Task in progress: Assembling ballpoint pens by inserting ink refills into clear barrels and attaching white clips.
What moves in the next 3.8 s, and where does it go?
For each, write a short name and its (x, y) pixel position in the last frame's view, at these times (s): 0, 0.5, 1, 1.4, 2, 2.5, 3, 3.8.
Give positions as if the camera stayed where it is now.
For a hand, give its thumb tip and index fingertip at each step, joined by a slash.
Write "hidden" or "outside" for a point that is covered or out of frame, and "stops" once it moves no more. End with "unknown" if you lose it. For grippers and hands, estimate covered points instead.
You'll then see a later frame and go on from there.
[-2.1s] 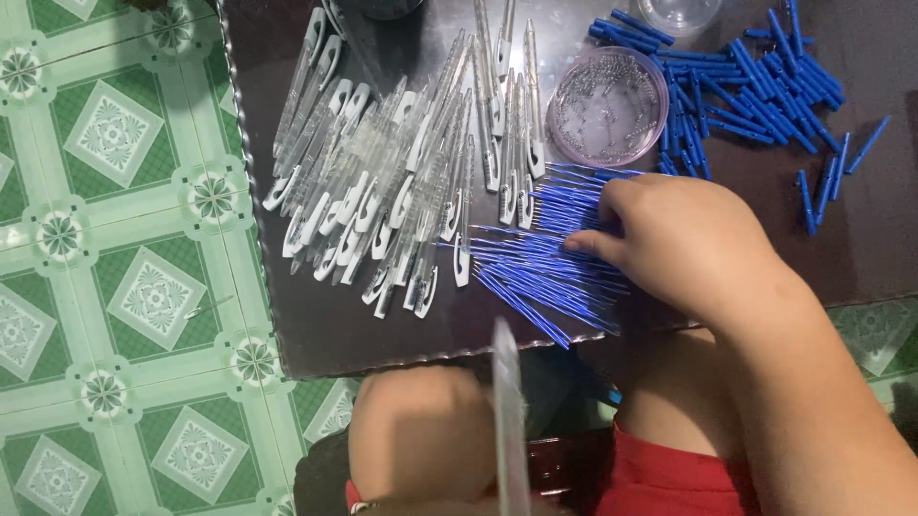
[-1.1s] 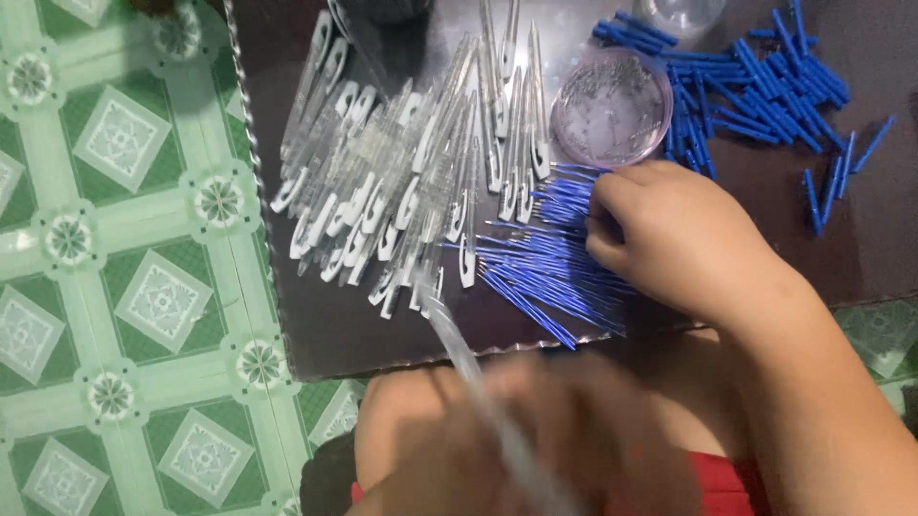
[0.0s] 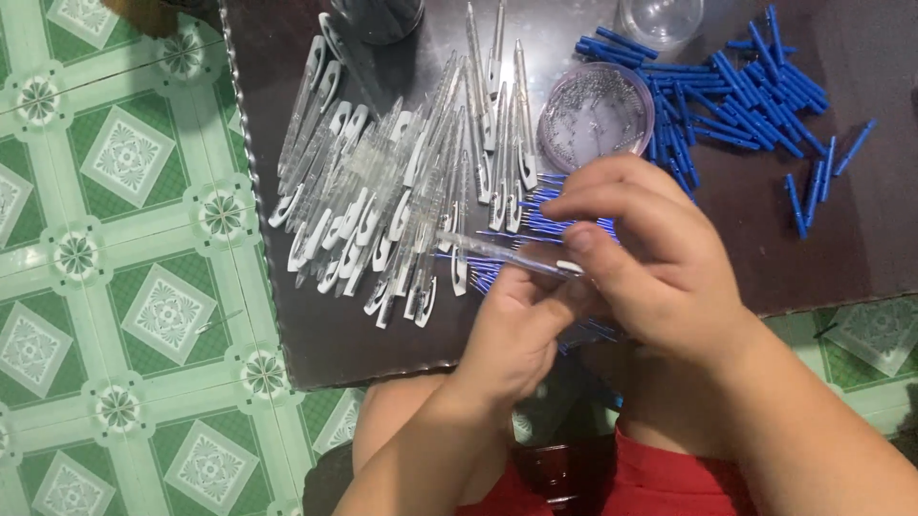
clear pen barrel with white clip: (514, 257) (468, 246) (465, 247) (458, 241) (451, 247) (443, 258) (460, 275) (487, 300)
thin blue ink refill: (522, 261) (461, 246) (460, 248) (451, 242) (444, 249) (436, 261) (450, 276) (475, 306)
blue plastic pen plunger: hidden hidden hidden (687, 132) (625, 185) (563, 238) (535, 276) (589, 250)
left hand: (591, 280)/(587, 241) (490, 257)/(494, 239) (505, 257)/(508, 238) (499, 251)/(504, 230) (502, 248)/(503, 232) (490, 258)/(493, 238) (532, 287)/(534, 266) (548, 293)/(538, 269)
right hand: (577, 231)/(548, 213) (690, 145)/(687, 145) (677, 163)/(698, 140) (681, 154)/(673, 134) (605, 228)/(572, 222) (599, 246)/(576, 221) (590, 284)/(565, 274) (612, 245)/(606, 246)

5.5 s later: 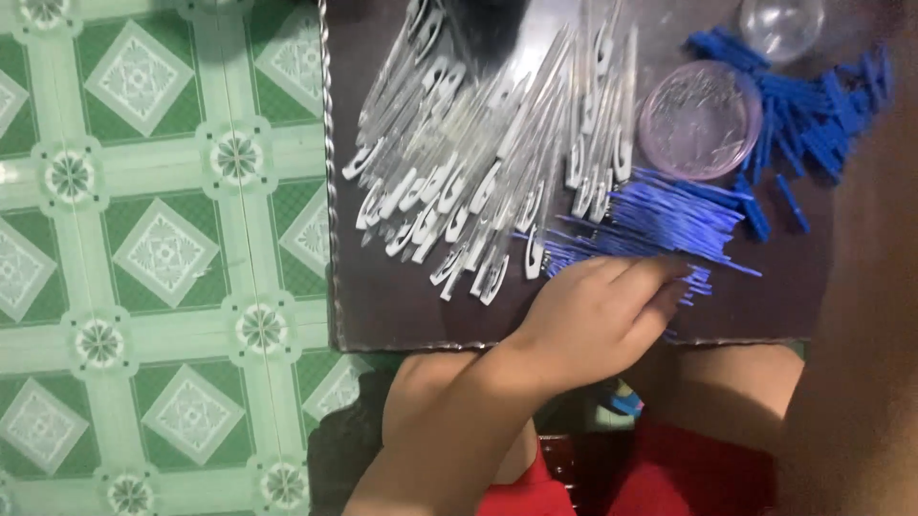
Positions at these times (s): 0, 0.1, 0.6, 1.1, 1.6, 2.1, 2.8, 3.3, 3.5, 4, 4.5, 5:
clear pen barrel with white clip: hidden hidden hidden hidden hidden (501, 172) (490, 156) (491, 161) (516, 164) (514, 173) (526, 181) (527, 185)
thin blue ink refill: hidden hidden hidden hidden hidden hidden (605, 190) (723, 129) (698, 125) (692, 179) (705, 211) (699, 214)
left hand: (677, 296)/(684, 272) (676, 293)/(681, 272) (539, 245)/(545, 233) (527, 217)/(511, 196) (540, 209)/(535, 197) (490, 164)/(473, 106) (489, 161)/(478, 128) (485, 161)/(478, 133) (512, 168)/(503, 141) (540, 176)/(519, 161) (548, 182)/(526, 172) (552, 186)/(528, 175)

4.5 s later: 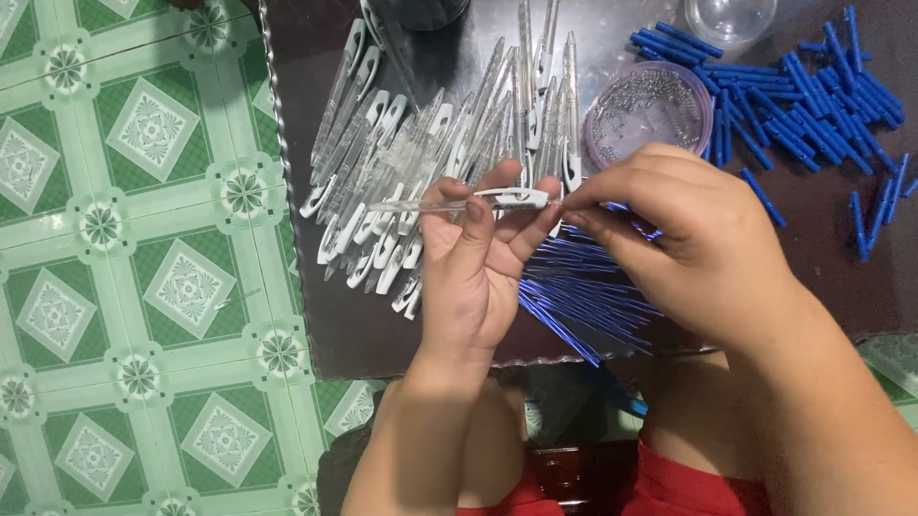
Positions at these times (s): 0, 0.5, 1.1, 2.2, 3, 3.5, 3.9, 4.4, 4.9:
clear pen barrel with white clip: (459, 204) (463, 207) (450, 206) (493, 231) (509, 222) (496, 222) (511, 226) (499, 226) (493, 248)
thin blue ink refill: (631, 219) (627, 222) hidden (577, 224) (498, 221) (487, 221) (500, 227) (487, 226) (481, 251)
blue plastic pen plunger: hidden hidden hidden hidden hidden (627, 227) (608, 232) (587, 228) (593, 237)
left hand: (477, 203)/(462, 194) (483, 206)/(466, 196) (470, 204)/(453, 196) (549, 233)/(531, 207) (527, 228)/(518, 212) (522, 229)/(511, 210) (551, 234)/(534, 213) (538, 235)/(531, 214) (546, 258)/(526, 233)
right hand: (575, 215)/(571, 206) (565, 217)/(562, 206) (615, 200)/(603, 147) (609, 270)/(545, 199) (765, 125)/(776, 96) (664, 255)/(638, 220) (647, 231)/(623, 223) (626, 243)/(619, 213) (611, 202)/(602, 188)

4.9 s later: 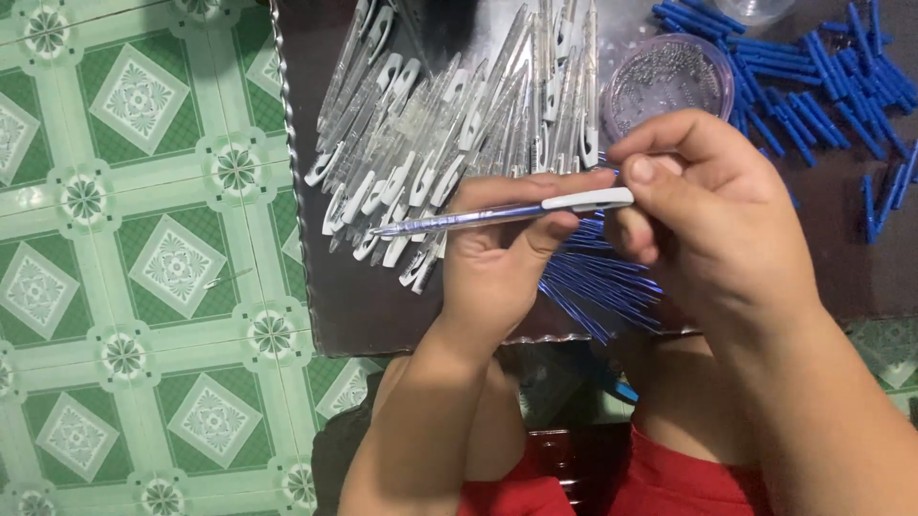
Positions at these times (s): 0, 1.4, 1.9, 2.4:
blue plastic pen plunger: (610, 204) (631, 189) hidden hidden
left hand: (562, 222)/(542, 196) (553, 228)/(541, 196) (594, 218)/(607, 217) (561, 201)/(564, 199)
right hand: (628, 168)/(618, 154) (629, 201)/(624, 190) unknown

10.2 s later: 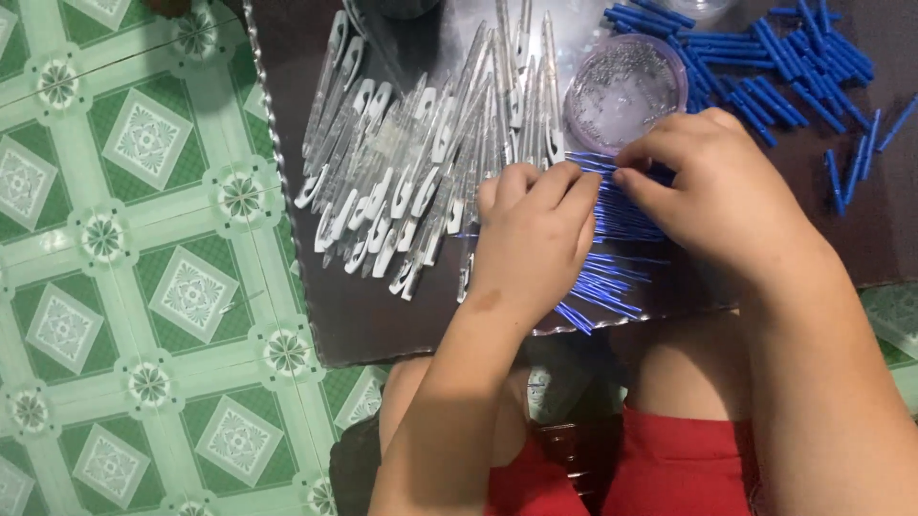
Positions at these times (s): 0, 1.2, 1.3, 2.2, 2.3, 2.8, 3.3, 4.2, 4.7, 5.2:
clear pen barrel with white clip: hidden hidden hidden hidden hidden (536, 147) (542, 180) (590, 248) stops
thin blue ink refill: hidden hidden hidden hidden hidden (612, 128) (720, 114) (664, 111) (699, 90) (721, 107)
left hand: (589, 209)/(595, 184) (536, 206)/(571, 174) (542, 197)/(567, 169) (557, 190)/(527, 160) (557, 195)/(528, 155) (531, 190)/(519, 174) (533, 210)/(513, 204) (607, 207)/(623, 207) (607, 203)/(623, 211) (609, 207)/(632, 204)
right hand: (619, 177)/(618, 163) (643, 129)/(644, 115) (623, 146)/(626, 127) (592, 200)/(606, 194) (590, 198)/(605, 201) (613, 145)/(620, 137) (688, 92)/(735, 64) (627, 149)/(675, 93) (680, 109)/outside (729, 85)/(673, 126)

